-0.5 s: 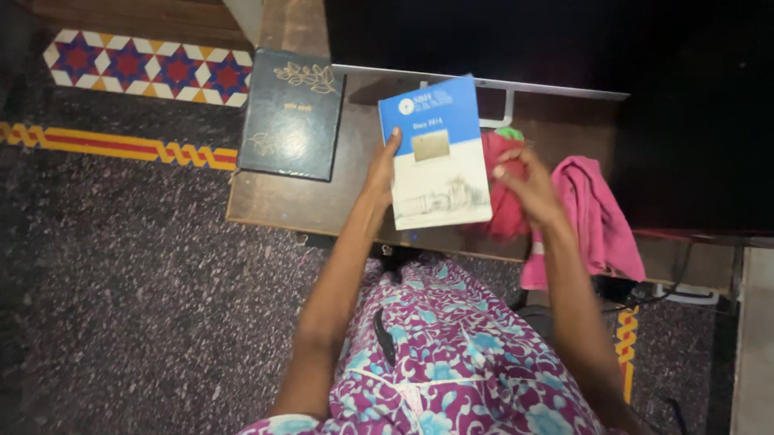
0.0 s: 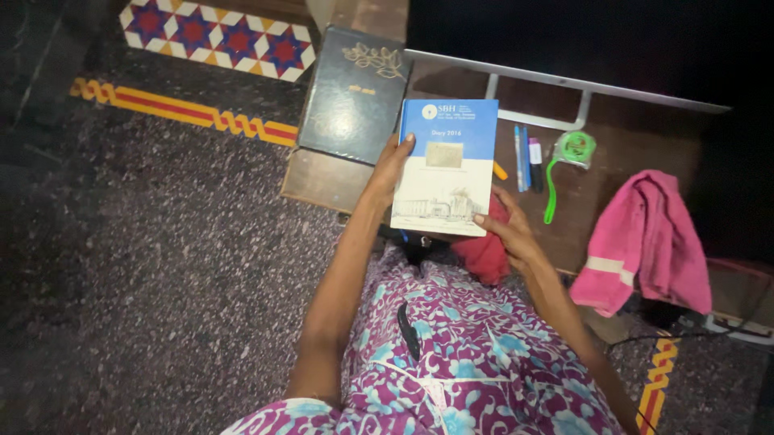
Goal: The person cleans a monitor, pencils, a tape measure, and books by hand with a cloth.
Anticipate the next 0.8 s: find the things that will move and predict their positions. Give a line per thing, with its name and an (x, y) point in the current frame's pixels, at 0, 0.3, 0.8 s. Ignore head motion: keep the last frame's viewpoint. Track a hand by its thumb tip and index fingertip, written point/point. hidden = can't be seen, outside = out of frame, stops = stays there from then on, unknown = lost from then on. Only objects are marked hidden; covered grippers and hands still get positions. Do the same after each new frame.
blue and white diary: (444, 167) (426, 162) (413, 168)
red cloth: (486, 248) (469, 240) (521, 208)
left hand: (412, 135)/(421, 135) (396, 162)/(392, 150) (383, 169)/(377, 154)
right hand: (474, 219)/(481, 186) (464, 204)/(469, 177) (449, 206)/(453, 188)

